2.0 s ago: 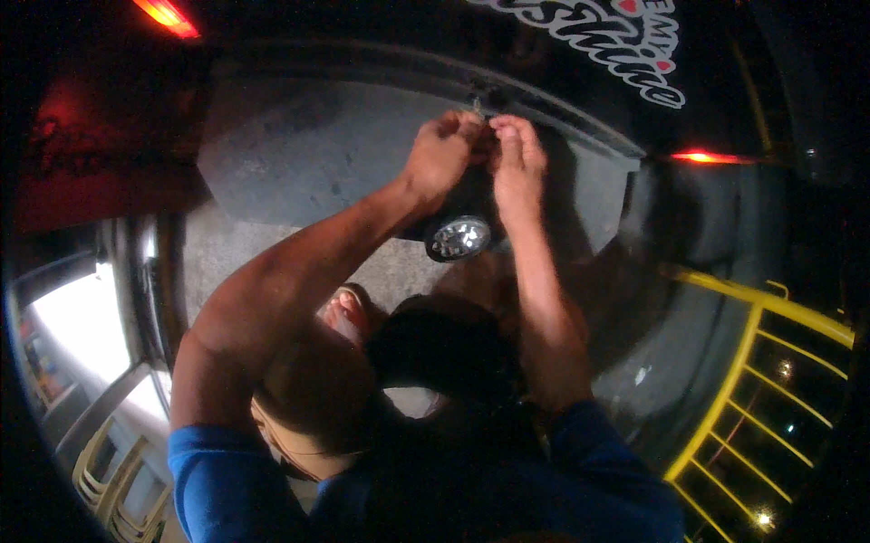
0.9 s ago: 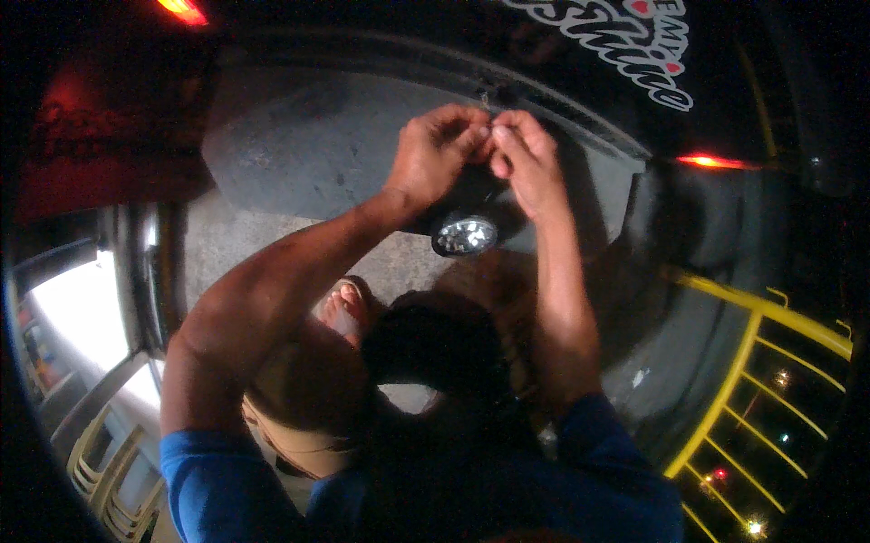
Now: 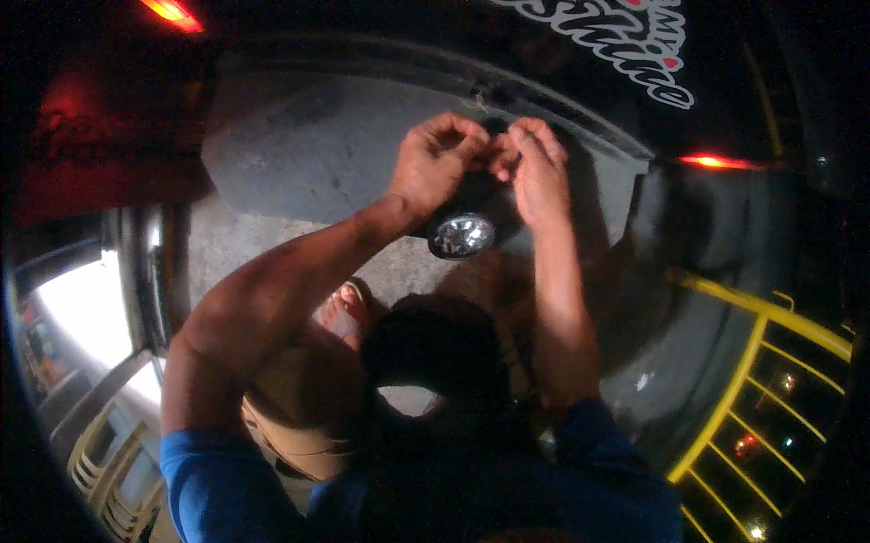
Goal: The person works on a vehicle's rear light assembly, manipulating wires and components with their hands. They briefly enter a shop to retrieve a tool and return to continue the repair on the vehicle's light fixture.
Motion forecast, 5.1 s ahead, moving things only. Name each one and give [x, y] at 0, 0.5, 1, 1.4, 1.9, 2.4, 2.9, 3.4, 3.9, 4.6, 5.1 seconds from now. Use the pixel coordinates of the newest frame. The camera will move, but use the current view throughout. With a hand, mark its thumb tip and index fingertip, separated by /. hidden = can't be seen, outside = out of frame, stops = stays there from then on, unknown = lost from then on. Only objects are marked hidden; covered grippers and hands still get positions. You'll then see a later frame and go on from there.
left hand: [482, 133]/[483, 138] [485, 125]/[485, 133] [489, 124]/[491, 124] [485, 127]/[487, 127] [489, 125]/[493, 126] [487, 129]/[486, 133] [477, 115]/[483, 116] [481, 116]/[486, 123] [480, 125]/[476, 126] [479, 123]/[480, 105] [476, 124]/[471, 114]
right hand: [508, 130]/[503, 129] [494, 135]/[492, 131] [501, 126]/[493, 123] [498, 127]/[499, 122] [505, 128]/[502, 126] [496, 132]/[496, 128] [502, 121]/[501, 120] [493, 119]/[493, 115] [498, 114]/[498, 112] [500, 116]/[502, 114] [497, 116]/[495, 111]

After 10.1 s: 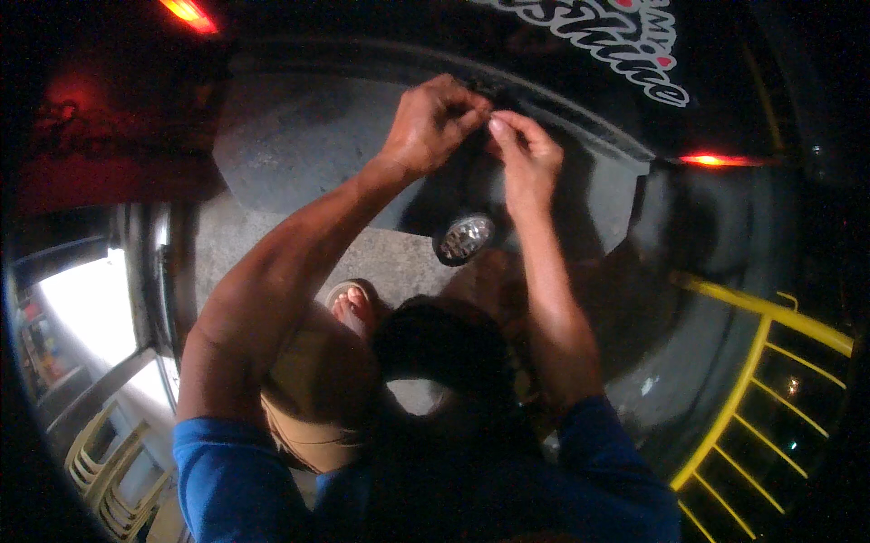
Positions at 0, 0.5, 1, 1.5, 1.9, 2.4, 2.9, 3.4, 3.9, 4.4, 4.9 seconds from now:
left hand: [480, 117]/[480, 104] [484, 116]/[479, 104] [485, 114]/[477, 105] [483, 117]/[478, 106] [482, 118]/[477, 108] [485, 115]/[476, 108] [487, 109]/[477, 104] [486, 107]/[476, 102] [485, 106]/[475, 100] [464, 107]/[467, 111] [472, 113]/[474, 104]

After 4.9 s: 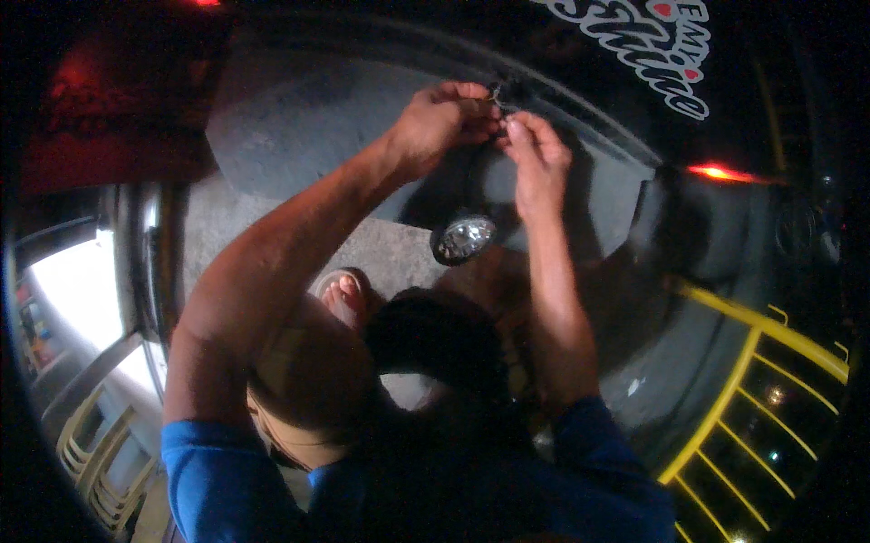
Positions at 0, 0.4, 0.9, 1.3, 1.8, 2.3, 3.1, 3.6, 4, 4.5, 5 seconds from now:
round LED lamp with black cable: [464, 239] [464, 239] [448, 249] [448, 249] [451, 249] [453, 250] [453, 251] [462, 255] [487, 260] [449, 223] [421, 198]
left hand: [483, 104]/[485, 94] [484, 107]/[479, 98] [485, 111]/[474, 101] [484, 113]/[476, 100] [480, 106]/[472, 97] [481, 111]/[468, 95] [470, 125]/[468, 112] [446, 290]/[438, 239] [456, 274]/[458, 267] [419, 187]/[406, 199] [470, 95]/[473, 97]
right hand: [513, 124]/[509, 117] [515, 121]/[512, 116] [510, 126]/[507, 123] [510, 127]/[509, 124] [504, 126]/[503, 123] [500, 122]/[498, 121] [501, 121]/[499, 120] [501, 122]/[499, 122] [504, 120]/[500, 120] [502, 122]/[499, 120] [493, 125]/[494, 119]

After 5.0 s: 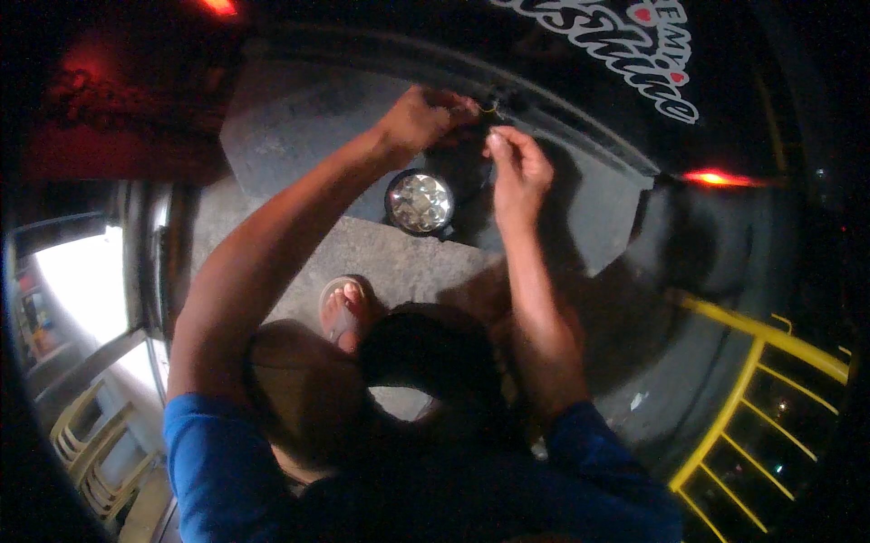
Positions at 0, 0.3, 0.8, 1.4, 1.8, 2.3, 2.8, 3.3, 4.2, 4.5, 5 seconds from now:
right hand: [493, 136]/[494, 131] [496, 131]/[498, 124] [497, 126]/[500, 121] [498, 126]/[502, 121] [495, 126]/[500, 122] [496, 127]/[500, 124] [500, 126]/[502, 124] [502, 124]/[510, 117] [491, 119]/[488, 107] stops

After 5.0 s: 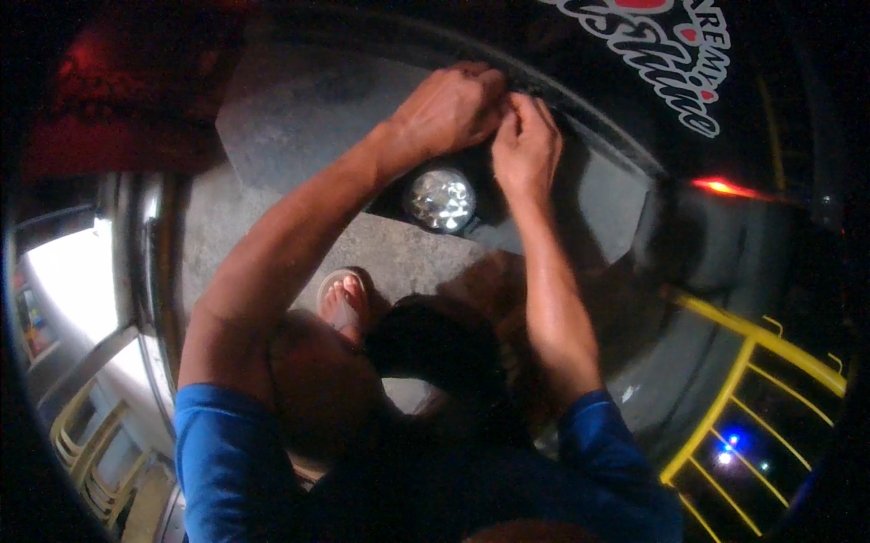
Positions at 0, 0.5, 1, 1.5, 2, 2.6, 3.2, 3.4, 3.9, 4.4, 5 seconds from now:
left hand: [499, 111]/[492, 93] [472, 112]/[468, 95] [485, 110]/[487, 94] [498, 111]/[491, 95] [478, 107]/[475, 96] [495, 108]/[493, 106] [494, 102]/[495, 101] [505, 114]/[506, 114] [508, 121]/[504, 123] [502, 120]/[496, 127] [497, 117]/[490, 125]
right hand: [511, 112]/[509, 96] [508, 104]/[507, 97] [508, 105]/[507, 99] [512, 112]/[510, 97] [509, 107]/[508, 100] [508, 118]/[511, 102] [534, 139]/[543, 120] [539, 140]/[541, 124] [519, 118]/[515, 115] [518, 116]/[516, 116] [520, 110]/[519, 110]

